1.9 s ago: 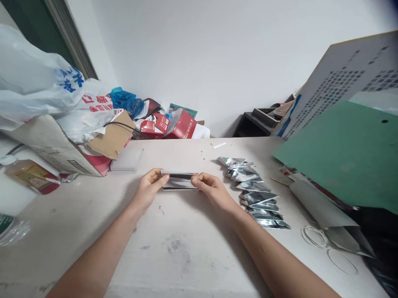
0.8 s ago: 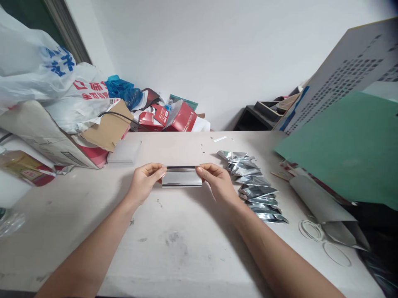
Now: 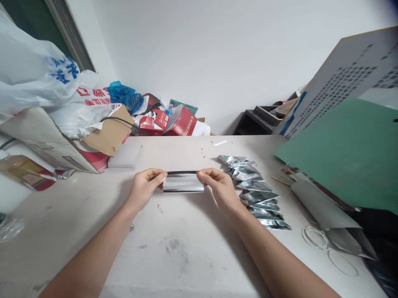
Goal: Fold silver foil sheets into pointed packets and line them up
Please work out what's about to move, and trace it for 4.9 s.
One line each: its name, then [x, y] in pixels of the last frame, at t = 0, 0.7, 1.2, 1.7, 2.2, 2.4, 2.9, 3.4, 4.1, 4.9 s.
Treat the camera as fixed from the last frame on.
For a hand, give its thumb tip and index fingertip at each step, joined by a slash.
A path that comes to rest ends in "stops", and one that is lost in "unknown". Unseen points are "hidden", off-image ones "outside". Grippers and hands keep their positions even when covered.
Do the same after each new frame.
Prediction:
silver foil sheet: [183, 182] [184, 182] [186, 209] [188, 223] [187, 226] [187, 225] [188, 225] [185, 226] [186, 284] [193, 248]
left hand: [168, 174]/[165, 178] [168, 175]/[166, 178] [170, 202]/[167, 208] [169, 214]/[178, 209] [177, 226]/[186, 239] [175, 228]/[187, 244] [171, 239]/[184, 245] [167, 253]/[180, 239] outside/[180, 297] [178, 256]/[184, 253]
right hand: [197, 173]/[201, 181] [198, 173]/[202, 181] [199, 200]/[203, 206] [205, 215]/[202, 208] [201, 232]/[190, 234] [203, 244]/[187, 242] [205, 253]/[187, 244] [213, 257]/[199, 248] outside/[191, 271] [221, 245]/[203, 222]

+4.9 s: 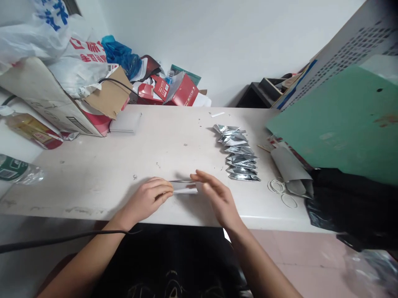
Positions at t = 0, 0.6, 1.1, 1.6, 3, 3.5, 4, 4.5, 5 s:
left hand: [171, 193]/[176, 192] [172, 198]/[174, 199] [167, 197]/[172, 197] [169, 182]/[172, 183] [179, 198]/[186, 184] [178, 197]/[186, 184] [178, 197]/[185, 185] [177, 196]/[186, 184] [174, 196]/[183, 185]
right hand: [203, 183]/[192, 172] [193, 204]/[188, 193] [194, 195]/[191, 197] [198, 187]/[188, 183] [184, 205]/[180, 184] stops

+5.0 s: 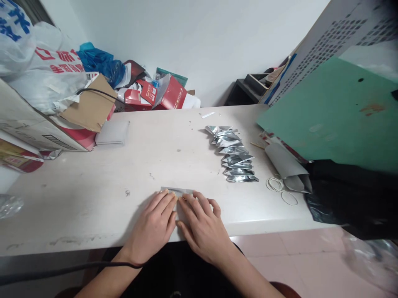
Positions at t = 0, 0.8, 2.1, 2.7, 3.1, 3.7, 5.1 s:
silver foil sheet: [178, 193] [179, 197] [170, 161] [174, 178] [176, 199] [178, 204] [178, 201]
left hand: [171, 212]/[180, 198] [160, 207]/[166, 202] [162, 166]/[164, 168] [168, 187]/[174, 189] [168, 211]/[173, 210] [167, 215]/[171, 214] [166, 203]/[164, 211]
right hand: [181, 220]/[178, 200] [198, 212]/[192, 205] [179, 169]/[177, 168] [183, 187]/[179, 185] [187, 213]/[181, 206] [192, 214]/[186, 214] [190, 200]/[190, 206]

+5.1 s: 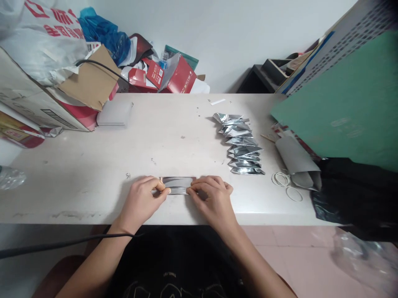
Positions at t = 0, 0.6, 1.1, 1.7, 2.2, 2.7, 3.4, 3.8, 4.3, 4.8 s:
left hand: [165, 187]/[163, 194] [162, 204]/[177, 192] [182, 221]/[187, 193] [153, 212]/[160, 197] [161, 188]/[165, 183] [157, 189]/[169, 191] [166, 190]/[170, 189] [169, 193]/[179, 189] [171, 196]/[178, 184] [167, 208]/[173, 184]
right hand: [190, 186]/[190, 192] [193, 207]/[181, 192] [192, 219]/[187, 192] [190, 214]/[184, 196] [188, 194]/[183, 188] [187, 202]/[185, 194] [193, 177]/[182, 175] [188, 186]/[183, 183] [182, 196]/[176, 180] [182, 206]/[176, 183]

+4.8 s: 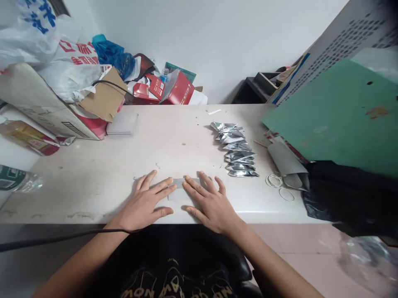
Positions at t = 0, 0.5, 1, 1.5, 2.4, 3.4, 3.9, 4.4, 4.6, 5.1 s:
silver foil sheet: [178, 189] [179, 189] [186, 191] [184, 189] [171, 194] [176, 178] [178, 178] [182, 184] stops
left hand: [172, 209]/[177, 186] [169, 203]/[173, 187] [194, 214]/[192, 181] [180, 213]/[181, 182] [177, 215]/[178, 183] [172, 199]/[177, 187] [180, 204]/[185, 189] [179, 200]/[184, 191] [181, 195]/[185, 192] [179, 191]/[182, 194]
right hand: [186, 207]/[179, 185] [194, 200]/[188, 182] [194, 206]/[189, 182] [194, 208]/[189, 183] [171, 210]/[169, 181] [181, 211]/[176, 188] [185, 206]/[179, 192] [188, 199]/[186, 192] [188, 195]/[184, 192] [190, 193]/[188, 193]

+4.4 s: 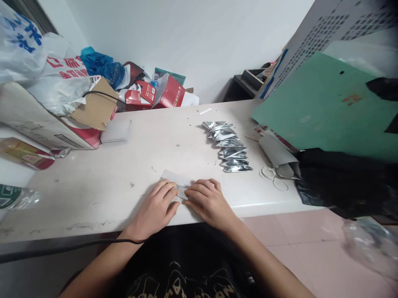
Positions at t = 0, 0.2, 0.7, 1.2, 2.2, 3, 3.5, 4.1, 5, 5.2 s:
silver foil sheet: [179, 185] [180, 183] [180, 183] [180, 183] [178, 181] [176, 186] [183, 199] [183, 202] [183, 186] [182, 185]
left hand: [177, 201]/[182, 192] [179, 197]/[182, 193] [176, 193]/[179, 195] [177, 192]/[180, 194] [189, 228]/[183, 187] [173, 217]/[167, 180] [185, 218]/[188, 195] [180, 214]/[186, 203] [182, 196]/[181, 197] [180, 193]/[180, 196]
right hand: [186, 200]/[183, 193] [185, 196]/[181, 193] [187, 193]/[185, 194] [187, 190]/[188, 192] [186, 215]/[182, 191] [182, 221]/[179, 194] [186, 221]/[180, 203] [189, 215]/[183, 211] [188, 195]/[187, 195] [188, 193]/[189, 195]

